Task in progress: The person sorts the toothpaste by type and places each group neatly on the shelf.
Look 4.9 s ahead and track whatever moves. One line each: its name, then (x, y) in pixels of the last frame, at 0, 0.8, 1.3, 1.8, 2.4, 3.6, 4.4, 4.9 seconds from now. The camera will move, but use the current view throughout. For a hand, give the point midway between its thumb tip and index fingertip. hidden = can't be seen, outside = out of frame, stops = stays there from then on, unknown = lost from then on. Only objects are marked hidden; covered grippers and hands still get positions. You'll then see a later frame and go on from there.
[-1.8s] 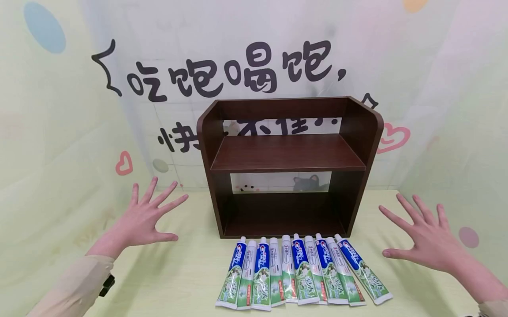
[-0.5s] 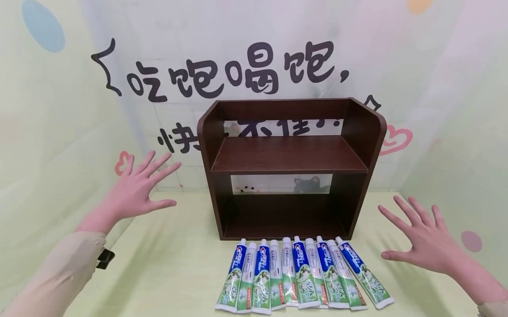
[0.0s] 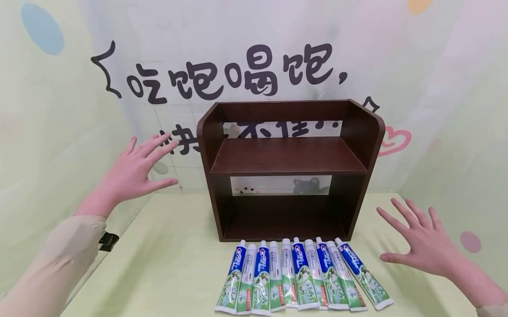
left hand: (170, 163) (180, 136) (190, 129) (197, 125) (200, 128) stops
right hand: (369, 233) (359, 234) (351, 238) (346, 241) (348, 247) (347, 251) (344, 260) (344, 259)

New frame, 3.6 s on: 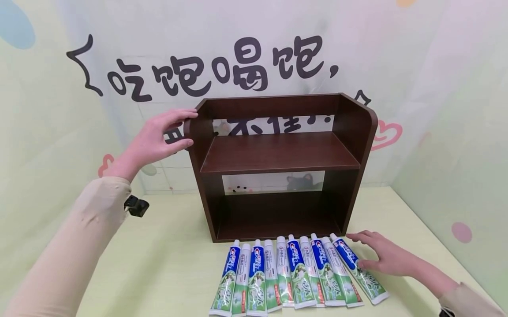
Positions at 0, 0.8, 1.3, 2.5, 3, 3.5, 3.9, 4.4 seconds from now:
right hand: (342, 248) (339, 257) (339, 256) (339, 254) (340, 257) (341, 259) stops

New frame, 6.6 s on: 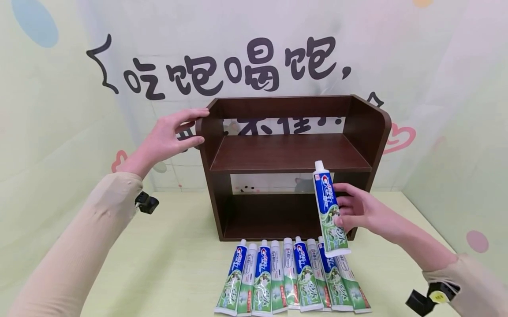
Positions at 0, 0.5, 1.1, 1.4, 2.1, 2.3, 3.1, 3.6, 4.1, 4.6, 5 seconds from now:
blue and green Crest toothpaste tube: (331, 210) (317, 184) (290, 155) (274, 141) (247, 124) (241, 126) (229, 137) (229, 141) (227, 143) (225, 145) (223, 148)
right hand: (321, 202) (310, 179) (284, 151) (269, 138) (242, 122) (238, 122) (226, 134) (225, 137) (223, 140) (219, 142) (217, 147)

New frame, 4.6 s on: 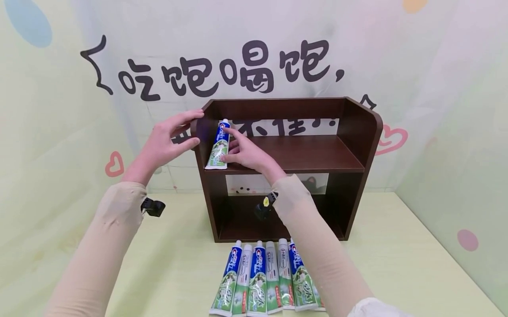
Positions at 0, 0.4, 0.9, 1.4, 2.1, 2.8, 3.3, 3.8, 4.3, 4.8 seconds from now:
right hand: (214, 143) (213, 147) (214, 151) (215, 152) (215, 153) (218, 151) (236, 153) (266, 162) (292, 186) (303, 210)

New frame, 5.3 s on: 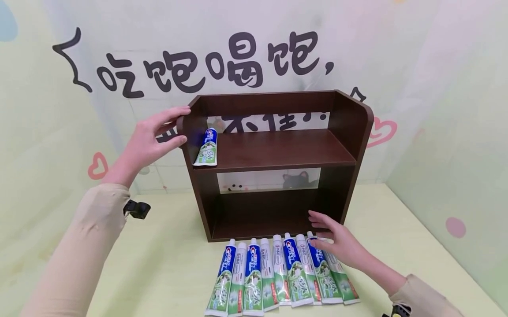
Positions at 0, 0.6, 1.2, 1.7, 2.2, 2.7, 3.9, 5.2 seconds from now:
right hand: (300, 225) (304, 238) (306, 249) (307, 255) (307, 258) (306, 257) (305, 253) (306, 248)

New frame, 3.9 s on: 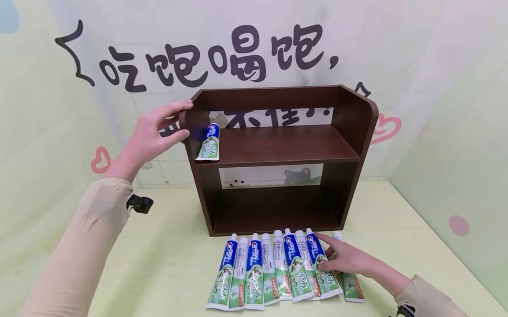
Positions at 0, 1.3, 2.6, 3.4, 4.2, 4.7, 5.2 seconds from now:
blue and green Crest toothpaste tube: (322, 263) (321, 259) (308, 233) (300, 203) (278, 155) (261, 136) (250, 129)
right hand: (307, 249) (308, 244) (298, 219) (292, 189) (271, 145) (254, 128) (244, 121)

